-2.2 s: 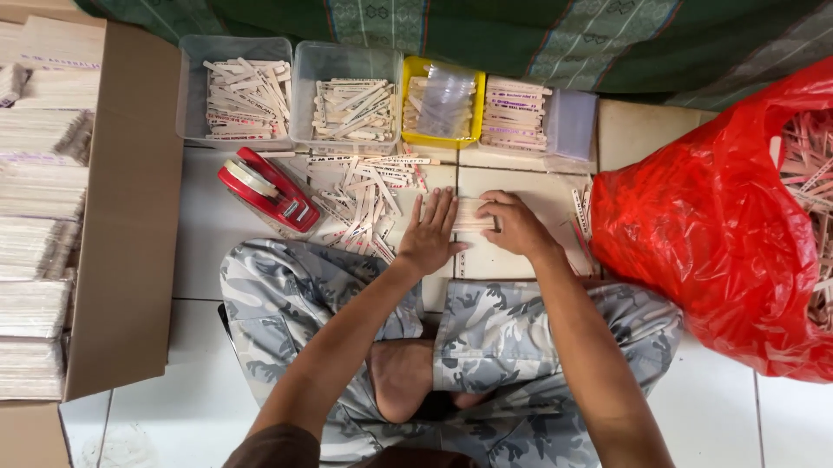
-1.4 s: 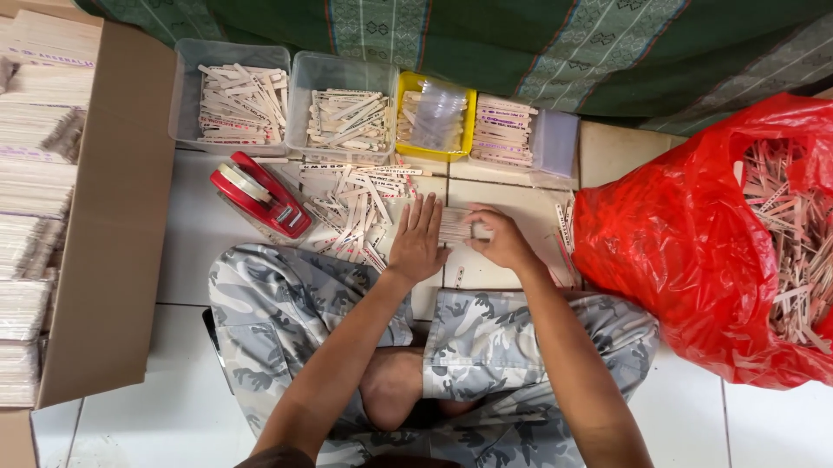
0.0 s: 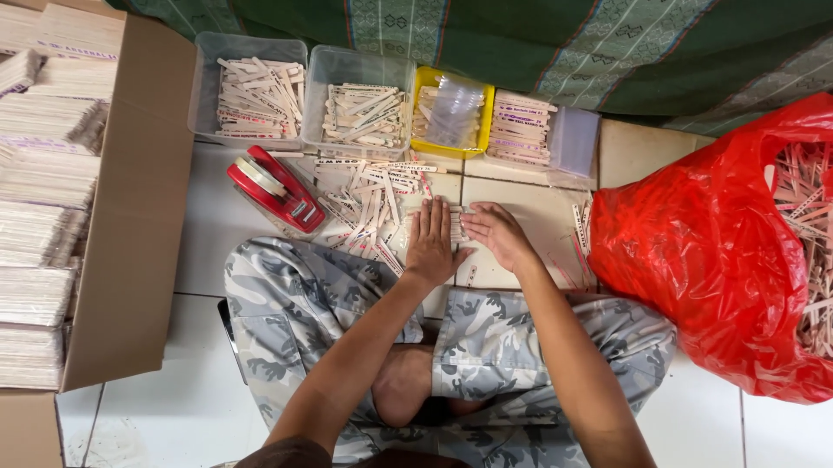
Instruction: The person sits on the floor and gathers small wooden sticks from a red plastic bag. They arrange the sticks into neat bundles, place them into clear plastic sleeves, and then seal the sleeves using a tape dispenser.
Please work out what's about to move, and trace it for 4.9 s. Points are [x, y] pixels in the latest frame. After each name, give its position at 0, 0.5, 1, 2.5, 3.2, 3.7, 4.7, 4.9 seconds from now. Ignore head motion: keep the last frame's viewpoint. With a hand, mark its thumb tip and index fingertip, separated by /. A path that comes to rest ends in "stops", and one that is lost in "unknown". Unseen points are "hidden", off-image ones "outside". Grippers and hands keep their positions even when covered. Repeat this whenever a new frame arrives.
printed wooden stick: hidden hidden hidden [505, 257] [483, 254] [478, 256] [469, 250] [476, 244]
printed wooden stick: hidden hidden hidden hidden hidden [404, 164] [467, 253] [475, 247]
left hand: [472, 251]/[446, 207] [466, 246]/[444, 200] [465, 246]/[442, 204] [372, 217]/[364, 184] [399, 197]/[400, 178] [379, 175]/[381, 168] [478, 257]/[475, 257] [476, 268]/[479, 266]
right hand: [476, 206]/[472, 203] [490, 217]/[493, 209] [480, 227]/[482, 221] [506, 276]/[514, 257] [493, 276]/[497, 261] [487, 272]/[491, 254] [498, 216]/[482, 205] [454, 238]/[448, 224]

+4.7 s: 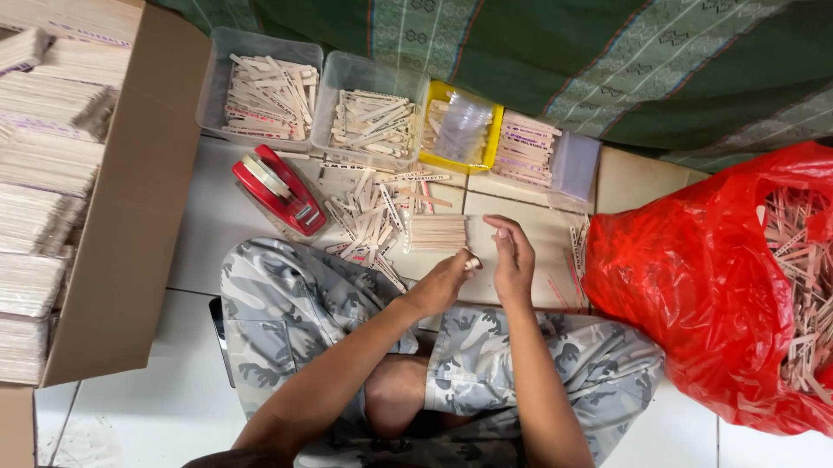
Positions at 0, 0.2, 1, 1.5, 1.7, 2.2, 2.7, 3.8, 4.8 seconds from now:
printed wooden stick: [471, 263] [477, 258] [499, 241] [491, 250] [480, 249] [478, 234] [475, 236] hidden hidden
printed wooden stick: [469, 265] [476, 260] [501, 242] [493, 251] [482, 250] [479, 235] [476, 237] hidden hidden
left hand: [479, 270]/[476, 270] [476, 281]/[479, 279] [459, 244]/[457, 225] [456, 246]/[455, 229] [457, 246]/[456, 232] [461, 250]/[461, 230] [461, 255]/[463, 238] [466, 266]/[470, 227] [472, 273]/[454, 219]
right hand: [503, 231]/[487, 220] [457, 250]/[451, 235] [511, 257]/[507, 246] [496, 256]/[491, 251] [483, 253]/[476, 245] [490, 241]/[490, 235] [487, 242]/[488, 240] [482, 229]/[478, 220] [468, 231]/[469, 223]

